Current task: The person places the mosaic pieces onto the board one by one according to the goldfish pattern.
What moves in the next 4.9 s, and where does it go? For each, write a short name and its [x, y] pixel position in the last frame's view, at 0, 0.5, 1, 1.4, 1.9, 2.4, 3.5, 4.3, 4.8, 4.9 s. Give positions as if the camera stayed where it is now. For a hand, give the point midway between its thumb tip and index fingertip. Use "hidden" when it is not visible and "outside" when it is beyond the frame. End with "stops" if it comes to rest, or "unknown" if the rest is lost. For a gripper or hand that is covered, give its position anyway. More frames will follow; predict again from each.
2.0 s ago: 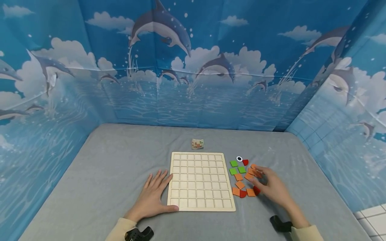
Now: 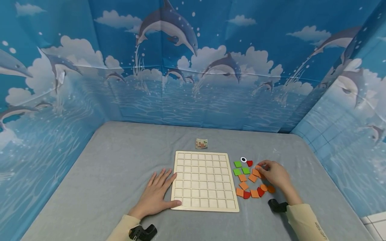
light orange round tile: [258, 167] [258, 168] [258, 168] [259, 167] [257, 167] [237, 167] [194, 168] [182, 168] stops
right hand: [264, 168] [265, 169] [265, 169] [265, 169] [261, 165] [241, 168] [200, 169] [188, 166] stops

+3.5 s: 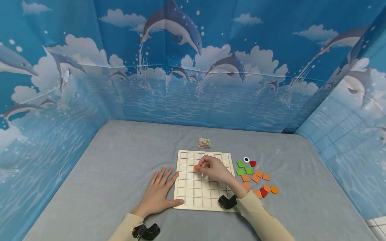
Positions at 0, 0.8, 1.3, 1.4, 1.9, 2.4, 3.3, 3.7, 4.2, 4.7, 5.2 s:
light orange round tile: [197, 168] [185, 168] stops
right hand: [203, 169] [191, 166] [189, 165] [189, 166] [189, 166] [188, 167] [206, 173] [236, 176] [266, 182] [275, 187] [278, 189]

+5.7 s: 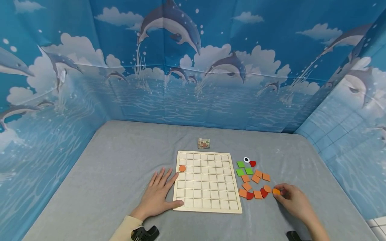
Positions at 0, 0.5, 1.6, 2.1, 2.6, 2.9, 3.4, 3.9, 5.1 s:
bright orange round tile: [276, 192] [277, 192] [261, 186] [235, 183] [213, 181] [202, 182] [188, 183] [182, 184] [181, 184]
right hand: [280, 192] [282, 192] [265, 187] [240, 184] [219, 182] [209, 182] [196, 182] [189, 183] [187, 182]

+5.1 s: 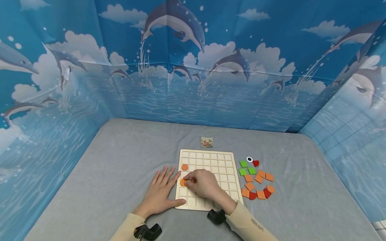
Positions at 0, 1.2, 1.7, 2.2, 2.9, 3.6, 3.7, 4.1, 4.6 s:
right hand: [190, 181] [233, 183] [257, 181] [268, 187] [274, 189] [276, 191] [276, 191] [278, 192] [275, 187]

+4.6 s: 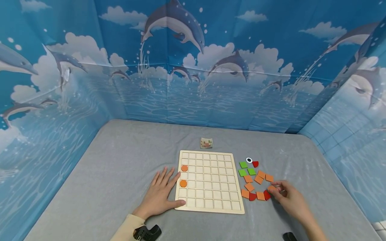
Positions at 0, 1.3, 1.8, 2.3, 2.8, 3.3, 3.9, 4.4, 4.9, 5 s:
light orange round tile: [272, 188] [214, 187] [201, 190] [194, 191] [192, 192] stops
right hand: [275, 187] [220, 187] [207, 189] [200, 190] [196, 190] [196, 191] [195, 192] [196, 193] [201, 193] [205, 192]

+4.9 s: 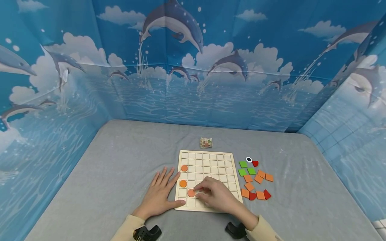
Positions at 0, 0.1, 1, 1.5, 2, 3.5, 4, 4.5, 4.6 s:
red quarter-circle tile: [267, 195] [267, 195] [267, 195] [267, 195] [268, 196] [244, 184] [220, 175] [207, 172] [205, 171]
right hand: [201, 193] [205, 192] [257, 189] [269, 195] [273, 196] [251, 186] [227, 176] [213, 171] [211, 170]

